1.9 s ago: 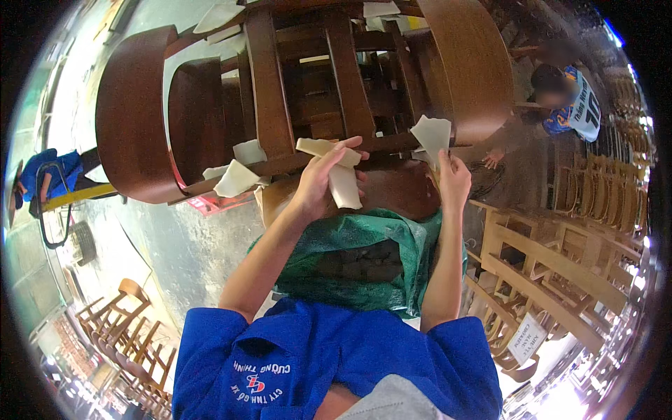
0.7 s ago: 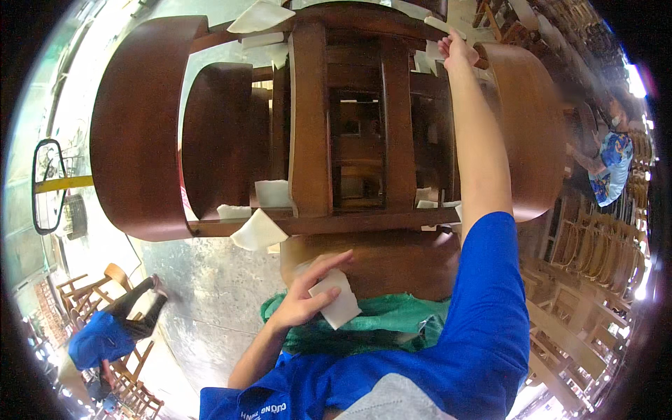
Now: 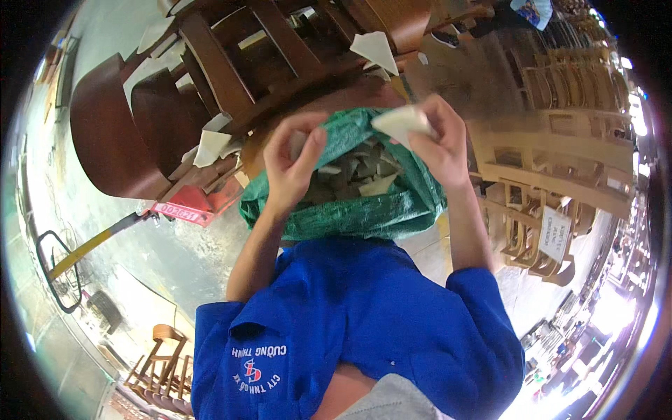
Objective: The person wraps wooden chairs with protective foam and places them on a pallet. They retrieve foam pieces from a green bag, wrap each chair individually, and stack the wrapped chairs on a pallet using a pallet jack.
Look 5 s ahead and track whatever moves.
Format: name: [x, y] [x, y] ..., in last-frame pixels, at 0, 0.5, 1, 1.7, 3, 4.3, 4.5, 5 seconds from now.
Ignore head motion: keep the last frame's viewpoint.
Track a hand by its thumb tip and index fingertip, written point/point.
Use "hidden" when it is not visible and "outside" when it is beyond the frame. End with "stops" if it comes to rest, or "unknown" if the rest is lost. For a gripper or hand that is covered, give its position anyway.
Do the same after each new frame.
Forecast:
green woven bag: [344, 178] [357, 174] [357, 175] [356, 183] [356, 182] [356, 182] [356, 182] [370, 203]
bunch of white foam pieces: [404, 124] [371, 182] [377, 193] [430, 194] [328, 243] [305, 240] [134, 225] hidden
white foam piece: hidden hidden hidden [395, 161] [359, 201] [364, 217] [518, 125] [529, 225]
left hand: [323, 138]/[321, 121] [337, 185]/[348, 167] [340, 190]/[345, 163] [362, 198]/[361, 175] [327, 236]/[329, 195] [298, 232]/[290, 190] [115, 230]/[108, 180] unknown
right hand: [401, 135]/[400, 122] [377, 195]/[376, 184] [383, 198]/[381, 189] [431, 198]/[431, 189] [363, 214]/[359, 199] [378, 237]/[370, 225] [526, 109]/[505, 116] [436, 198]/[438, 188]

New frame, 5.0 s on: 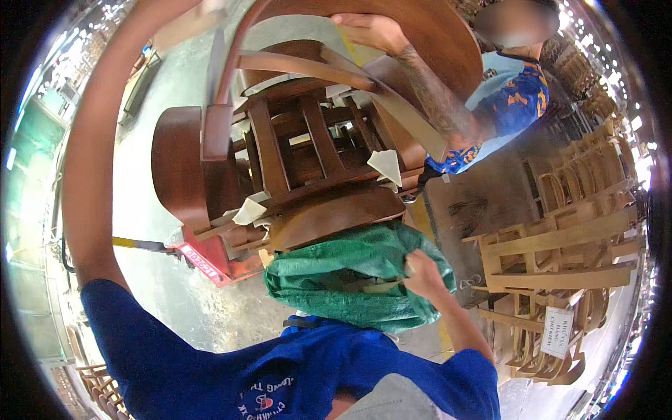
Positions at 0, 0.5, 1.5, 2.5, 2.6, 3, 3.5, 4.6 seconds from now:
green woven bag: [357, 278] [399, 330] [378, 310] [356, 283] [356, 283] [356, 283] [356, 283] hidden
dark wooden chair: [331, 58] [342, 107] [310, 138] [334, 156] [335, 154] [310, 168] [314, 173] [321, 189]
bunch of white foam pieces: [194, 21] [216, 54] [254, 111] [296, 216] [296, 221] [209, 174] [226, 182] [226, 178]
white foam piece: [486, 287] [489, 364] [375, 328] [383, 206] [384, 190] [383, 125] hidden [414, 152]
left hand: outside [370, 28]/[385, 0] [273, 122]/[252, 108] [307, 220]/[304, 200] [308, 226]/[300, 203] [219, 169]/[209, 165] [244, 183]/[241, 179] [238, 174]/[227, 171]
right hand: [408, 274]/[410, 265] [473, 358]/[488, 349] [388, 327]/[389, 322] [423, 236]/[418, 240] [446, 209]/[442, 217] [369, 131]/[388, 131] [373, 134]/[374, 124] [404, 142]/[408, 144]

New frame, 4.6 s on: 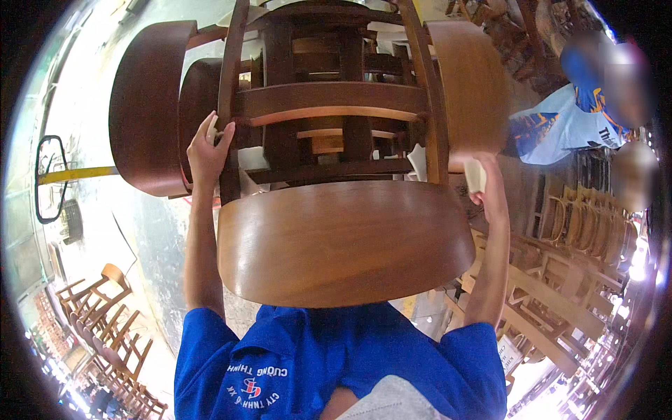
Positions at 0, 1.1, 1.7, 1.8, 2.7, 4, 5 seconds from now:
dark wooden chair: [338, 157] [324, 160] [320, 162] [319, 162] [317, 163] [330, 148] [330, 148]
bunch of white foam pieces: [212, 130] [225, 127] [223, 134] [223, 134] [225, 135] [122, 258] [186, 221]
white foam piece: [475, 175] [376, 31] [386, 18] [383, 13] [394, 16] [439, 139] [545, 180]
left hand: [230, 127]/[216, 117] [237, 126]/[218, 97] [232, 125]/[230, 105] [232, 125]/[230, 105] [237, 125]/[230, 103] [136, 248]/[118, 217] [192, 227]/[183, 206]
right hand: [472, 161]/[473, 162] [378, 30]/[376, 36] [381, 16]/[382, 20] [379, 12]/[377, 17] [404, 16]/[395, 17] [459, 205]/[476, 149] [548, 177]/[542, 175]

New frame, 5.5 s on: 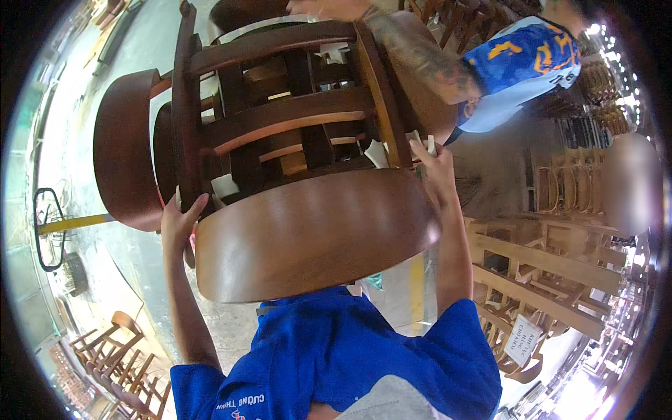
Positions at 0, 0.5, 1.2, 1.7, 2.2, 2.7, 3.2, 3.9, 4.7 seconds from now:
dark wooden chair: [299, 163] [304, 159] [287, 162] [287, 165] [283, 167] [268, 175] [267, 167] [260, 168] [252, 161]
bunch of white foam pieces: [178, 199] [170, 187] [180, 198] [181, 200] [175, 203] [178, 202] [179, 195] [175, 199] hidden
white foam piece: [428, 145] [429, 153] [430, 156] [426, 157] [425, 161] [417, 97] [214, 199] [204, 198] [200, 193]
left hand: [201, 196]/[191, 191] [188, 183]/[183, 181] [196, 196]/[189, 195] [196, 201]/[189, 195] [191, 203]/[184, 195] [193, 202]/[185, 199] [192, 200]/[186, 196] [189, 199]/[181, 198] [153, 80]/[148, 73]
right hand: [418, 144]/[416, 146] [412, 152]/[413, 155] [417, 159]/[416, 163] [419, 161]/[421, 163] [417, 167]/[418, 169] [399, 87]/[398, 86] [209, 199]/[213, 198] [199, 188]/[204, 191] [208, 17]/[215, 16]

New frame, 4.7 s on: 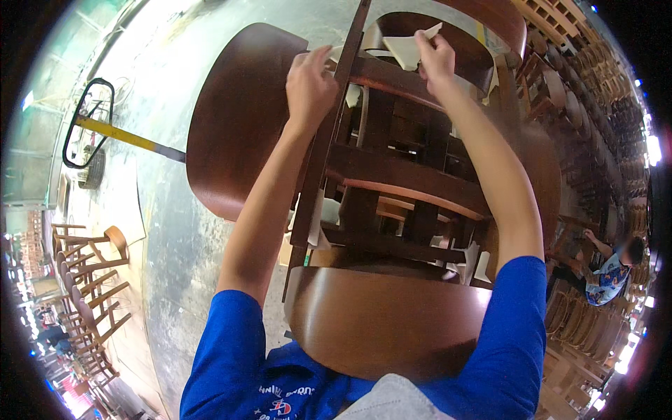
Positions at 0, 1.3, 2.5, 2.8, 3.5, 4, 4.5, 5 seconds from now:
dark wooden chair: [399, 220] [388, 206] [402, 199] [400, 200] [389, 202] stops
white foam piece: [410, 47] [392, 31] [392, 37] stops
white foam piece: hidden hidden [371, 41] [472, 59] [478, 67] [486, 70] [483, 71] [491, 82]
left hand: [331, 60]/[325, 47] [362, 58]/[332, 65] [346, 16]/[363, 33] [357, 43]/[323, 52] [351, 53]/[322, 68] stops
right hand: [411, 35]/[413, 38] [390, 34]/[390, 36] [393, 35]/[392, 27] [474, 66]/[469, 67] [459, 71]/[468, 63] [462, 72]/[476, 74] [457, 74]/[475, 67] [470, 72]/[474, 77]

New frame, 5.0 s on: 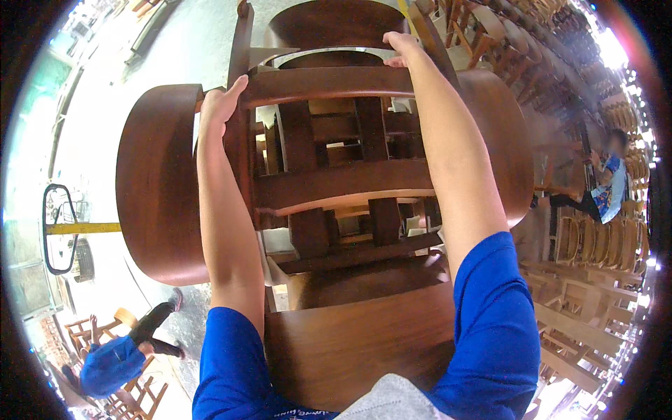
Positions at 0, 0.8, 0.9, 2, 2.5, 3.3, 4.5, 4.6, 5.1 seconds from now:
green woven bag: hidden [410, 300] [410, 300] [393, 299] [393, 296] [407, 337] [407, 337] [407, 337] hidden
dark wooden chair: [346, 213] [366, 225] stops
white foam piece: hidden hidden hidden hidden hidden outside [252, 275] stops
white foam piece: hidden hidden hidden [386, 308] [389, 299] [477, 345] [489, 216] [502, 197] [438, 49]
white foam piece: hidden hidden hidden hidden hidden hidden hidden [185, 278] [226, 73]
left hand: [243, 80]/[227, 102] [137, 347]/[155, 334] [165, 355]/[182, 347] [377, 300]/[373, 300] [386, 312]/[381, 306] outside [186, 270]/[185, 246] [182, 269]/[181, 235] [232, 69]/[217, 66]
right hand: [382, 39]/[390, 43] [434, 301]/[431, 299] [411, 310]/[408, 309] [397, 310]/[396, 302] [404, 306]/[401, 302] [486, 339]/[484, 330] [507, 202]/[502, 202] [516, 186]/[511, 185] [446, 51]/[448, 55]

